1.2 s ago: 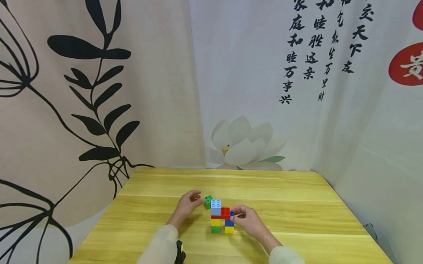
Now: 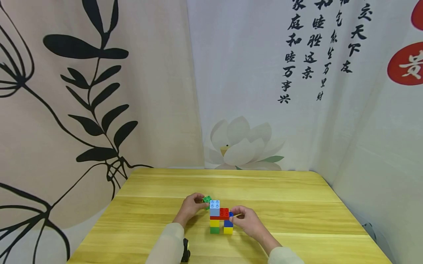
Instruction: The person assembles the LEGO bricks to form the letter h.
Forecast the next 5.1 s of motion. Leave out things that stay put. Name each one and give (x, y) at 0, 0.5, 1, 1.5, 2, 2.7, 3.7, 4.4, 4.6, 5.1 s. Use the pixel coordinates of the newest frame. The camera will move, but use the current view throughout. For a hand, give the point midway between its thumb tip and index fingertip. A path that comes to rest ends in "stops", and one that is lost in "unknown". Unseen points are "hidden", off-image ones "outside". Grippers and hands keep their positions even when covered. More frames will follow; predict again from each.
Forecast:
green LEGO brick: (207, 202) (207, 202) (204, 200) (201, 198) (202, 195) (204, 188) (214, 194) (215, 198) stops
left hand: (203, 201) (202, 201) (199, 198) (196, 196) (197, 193) (198, 185) (208, 191) (210, 195) stops

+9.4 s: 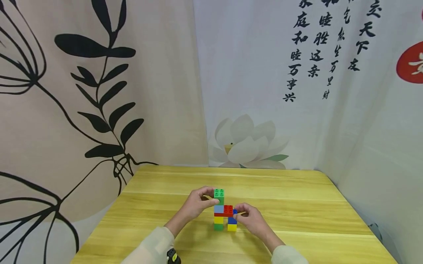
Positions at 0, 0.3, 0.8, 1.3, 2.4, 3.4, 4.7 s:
green LEGO brick: (219, 197) (219, 197) (219, 197) (219, 197) (219, 190) (220, 183) (220, 189)

